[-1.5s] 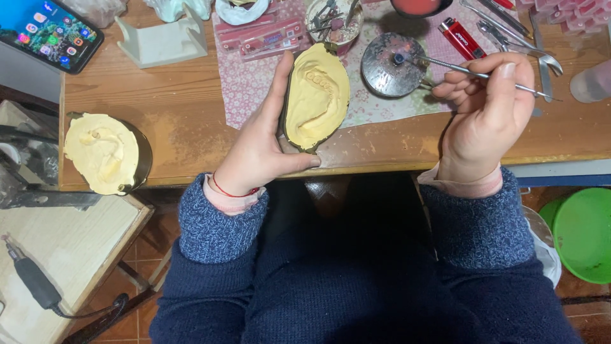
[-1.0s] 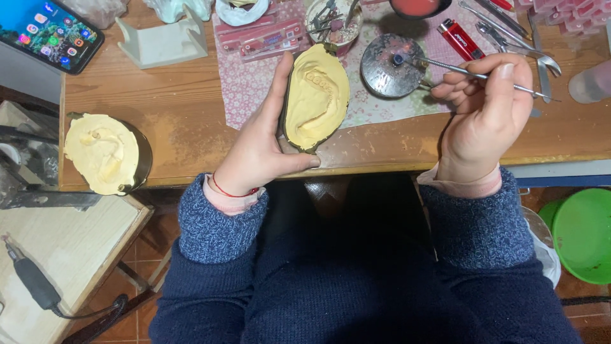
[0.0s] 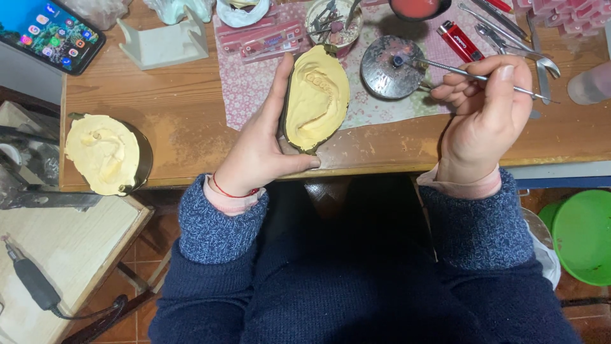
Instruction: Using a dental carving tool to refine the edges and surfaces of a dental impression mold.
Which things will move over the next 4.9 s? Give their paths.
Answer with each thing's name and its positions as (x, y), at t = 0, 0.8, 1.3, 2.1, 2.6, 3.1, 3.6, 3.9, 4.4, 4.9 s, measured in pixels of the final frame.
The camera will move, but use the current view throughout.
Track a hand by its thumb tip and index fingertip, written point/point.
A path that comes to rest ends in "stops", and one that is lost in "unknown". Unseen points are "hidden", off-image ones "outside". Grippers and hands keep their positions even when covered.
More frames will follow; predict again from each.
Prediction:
metal dental carving tool: (482, 78) (482, 78) (482, 78) (483, 88) (391, 134) (387, 135) (370, 136) (367, 117) (362, 117) (365, 124)
left hand: (316, 164)/(287, 55) (316, 163)/(286, 54) (317, 163)/(286, 54) (317, 163)/(284, 57) (316, 163)/(283, 63) (316, 163)/(282, 64) (319, 159)/(278, 62) stops
right hand: (514, 66)/(481, 76) (514, 69)/(481, 76) (515, 67)/(481, 76) (517, 83)/(477, 88) (398, 134)/(389, 132) (393, 132)/(386, 134) (360, 122)/(363, 135) (347, 102)/(359, 124) (337, 104)/(333, 110) (351, 116)/(341, 122)

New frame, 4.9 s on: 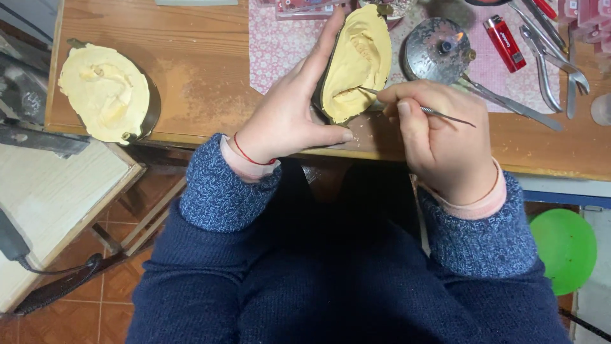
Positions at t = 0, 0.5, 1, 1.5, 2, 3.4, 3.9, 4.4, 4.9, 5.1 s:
yellow dental mold in metal flask: (355, 65) (355, 64) (357, 65) (357, 66) (358, 67) (360, 73) stops
metal dental carving tool: (416, 106) (431, 85) (428, 119) (428, 117) (430, 116) (405, 147) (431, 133) (432, 134) (448, 142) (462, 138)
left hand: (346, 137)/(332, 17) (348, 135)/(332, 13) (343, 135)/(337, 19) (343, 137)/(337, 20) (341, 137)/(339, 21) (338, 140)/(343, 29) (334, 137)/(345, 34) (333, 139)/(345, 35) (333, 139)/(345, 41) (335, 138)/(344, 35)
right hand: (404, 94)/(388, 99) (415, 70)/(398, 81) (429, 111)/(409, 105) (428, 112)/(412, 111) (430, 111)/(414, 112) (402, 150)/(396, 139) (432, 134)/(420, 126) (434, 132)/(419, 129) (457, 142)/(435, 141) (482, 134)/(461, 132)

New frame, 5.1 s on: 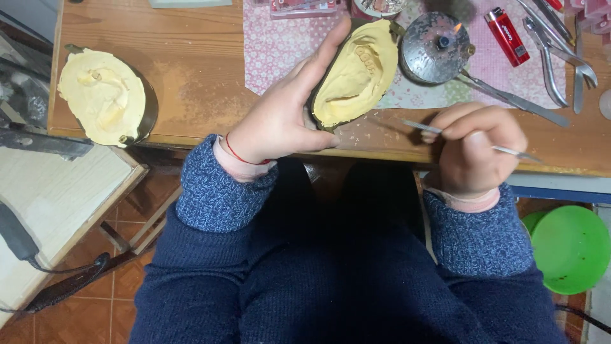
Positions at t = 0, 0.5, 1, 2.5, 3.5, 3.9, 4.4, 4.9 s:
metal dental carving tool: (460, 138) (527, 68) (431, 120) (430, 111) (437, 121) (457, 122) stops
left hand: (331, 139)/(336, 34) (339, 142)/(312, 16) (337, 128)/(321, 15) (335, 127)/(330, 21) (333, 127)/(332, 25) (336, 126)/(331, 26) (332, 126)/(326, 23) (330, 126)/(324, 17)
right hand: (481, 133)/(460, 131) (550, 60)/(520, 71) (437, 115)/(418, 114) (423, 97)/(415, 108) (440, 117)/(422, 121) (470, 109)/(444, 120) (459, 119)/(438, 119) (464, 122)/(437, 112)

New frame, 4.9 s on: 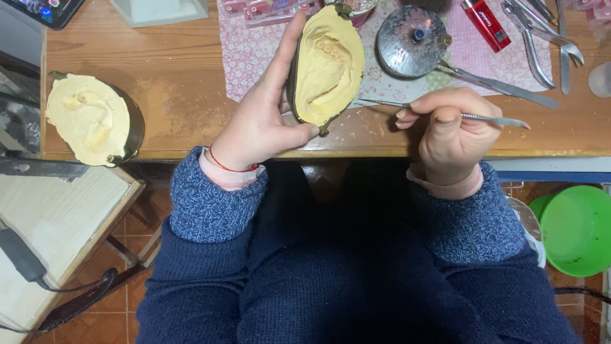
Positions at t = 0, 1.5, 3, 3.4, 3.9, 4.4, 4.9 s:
metal dental carving tool: (443, 113) (504, 71) stops
right hand: (445, 114)/(420, 105) (514, 69)/(505, 66) (539, 65)/(504, 71) (535, 67)/(503, 69) (538, 65)/(504, 65) stops

